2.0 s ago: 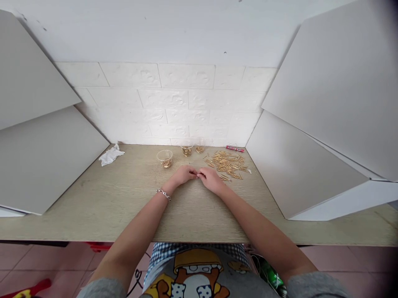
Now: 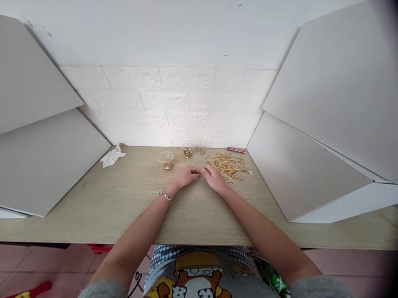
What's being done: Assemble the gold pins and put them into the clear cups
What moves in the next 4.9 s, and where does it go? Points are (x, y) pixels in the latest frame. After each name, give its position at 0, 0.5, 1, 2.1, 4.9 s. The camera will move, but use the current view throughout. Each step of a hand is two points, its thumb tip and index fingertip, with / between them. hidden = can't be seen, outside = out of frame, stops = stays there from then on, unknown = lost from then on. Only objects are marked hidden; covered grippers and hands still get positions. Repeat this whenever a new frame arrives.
right hand: (203, 170)/(202, 174) (201, 175)/(202, 178) (201, 176)/(201, 179) (202, 176)/(202, 179) (194, 144)/(202, 149)

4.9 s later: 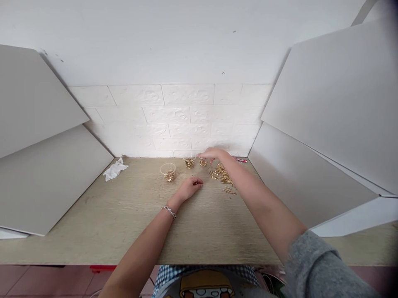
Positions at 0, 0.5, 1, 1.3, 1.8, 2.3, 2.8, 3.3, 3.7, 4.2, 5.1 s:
left hand: (201, 186)/(204, 186) (196, 179)/(198, 179) (202, 179)/(203, 181) (201, 177)/(201, 180) (204, 181)/(204, 182) (204, 181)/(205, 183) (203, 183)/(206, 181) (204, 179)/(206, 179) (205, 182)/(204, 181) (204, 182)/(205, 182) (202, 183)/(205, 185)
right hand: (196, 155)/(204, 159) (210, 159)/(205, 163) (204, 185)/(200, 183) (205, 182)/(201, 180) (203, 181)/(202, 182) (204, 181)/(201, 182) (207, 177)/(206, 183) (208, 177)/(212, 186) (207, 179)/(205, 180) stops

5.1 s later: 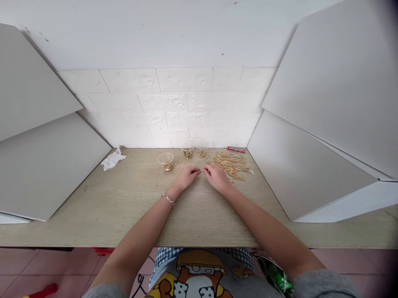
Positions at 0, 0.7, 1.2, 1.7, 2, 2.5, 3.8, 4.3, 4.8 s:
left hand: (200, 172)/(202, 175) (200, 172)/(202, 174) (200, 173)/(203, 176) (200, 172)/(202, 175) (200, 172)/(201, 174) (199, 170)/(201, 171) (197, 163)/(197, 167) (200, 167)/(199, 165) (200, 167)/(200, 168)
right hand: (204, 170)/(202, 171) (205, 170)/(203, 172) (206, 171)/(204, 175) (205, 171)/(202, 174) (205, 171)/(201, 175) (206, 168)/(202, 169) (215, 165)/(211, 165) (224, 163)/(222, 166) (202, 168)/(200, 169)

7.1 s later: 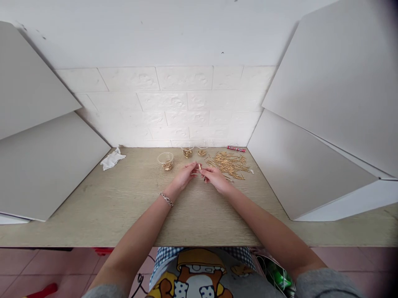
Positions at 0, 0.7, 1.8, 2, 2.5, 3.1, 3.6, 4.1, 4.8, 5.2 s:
left hand: (197, 161)/(201, 167) (199, 164)/(199, 170) (200, 166)/(200, 170) (200, 166)/(199, 170) (200, 165)/(198, 168) (200, 165)/(198, 167) (194, 161)/(193, 163) (202, 167)/(201, 172) (205, 173)/(205, 175) (206, 175)/(205, 178)

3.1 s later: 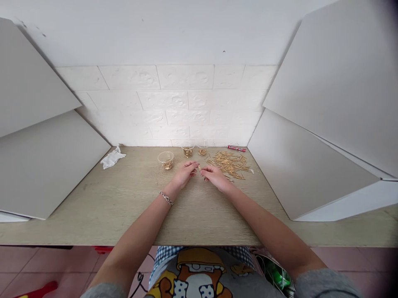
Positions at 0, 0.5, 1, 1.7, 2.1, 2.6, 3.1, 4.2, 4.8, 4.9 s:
left hand: (200, 164)/(198, 166) (195, 161)/(193, 163) (202, 167)/(201, 171) (205, 172)/(205, 175) (206, 175)/(205, 177) (207, 175)/(208, 177) (204, 173)/(202, 178) (197, 166)/(201, 168) (197, 161)/(201, 166) (196, 161)/(201, 165)
right hand: (200, 172)/(200, 174) (200, 173)/(200, 174) (201, 172)/(200, 173) (200, 168)/(203, 176) (202, 172)/(206, 177) (205, 167)/(207, 173) (205, 167)/(207, 175) (202, 170)/(204, 177) (206, 165)/(202, 164) (204, 167)/(201, 165)

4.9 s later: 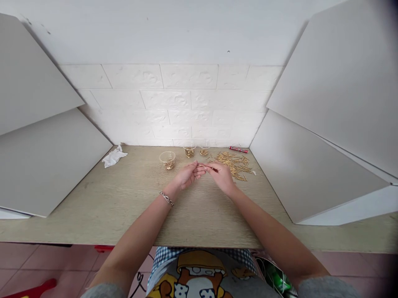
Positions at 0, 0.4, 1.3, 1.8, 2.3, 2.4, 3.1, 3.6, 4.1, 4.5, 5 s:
left hand: (198, 161)/(203, 166) (192, 158)/(206, 164) (192, 158)/(208, 166) (189, 156)/(206, 166) (191, 159)/(206, 167) (190, 159)/(205, 167) (191, 158)/(210, 170) (191, 157)/(211, 170) (198, 164)/(209, 173) (206, 175)/(208, 172) (203, 172)/(205, 169)
right hand: (206, 167)/(203, 166) (206, 169)/(202, 169) (206, 171)/(204, 171) (206, 170)/(203, 170) (206, 171)/(203, 171) (209, 167)/(206, 168) (235, 166)/(233, 169) (232, 158)/(229, 160) (207, 172)/(203, 173) (206, 170)/(204, 167) (211, 169)/(210, 171)

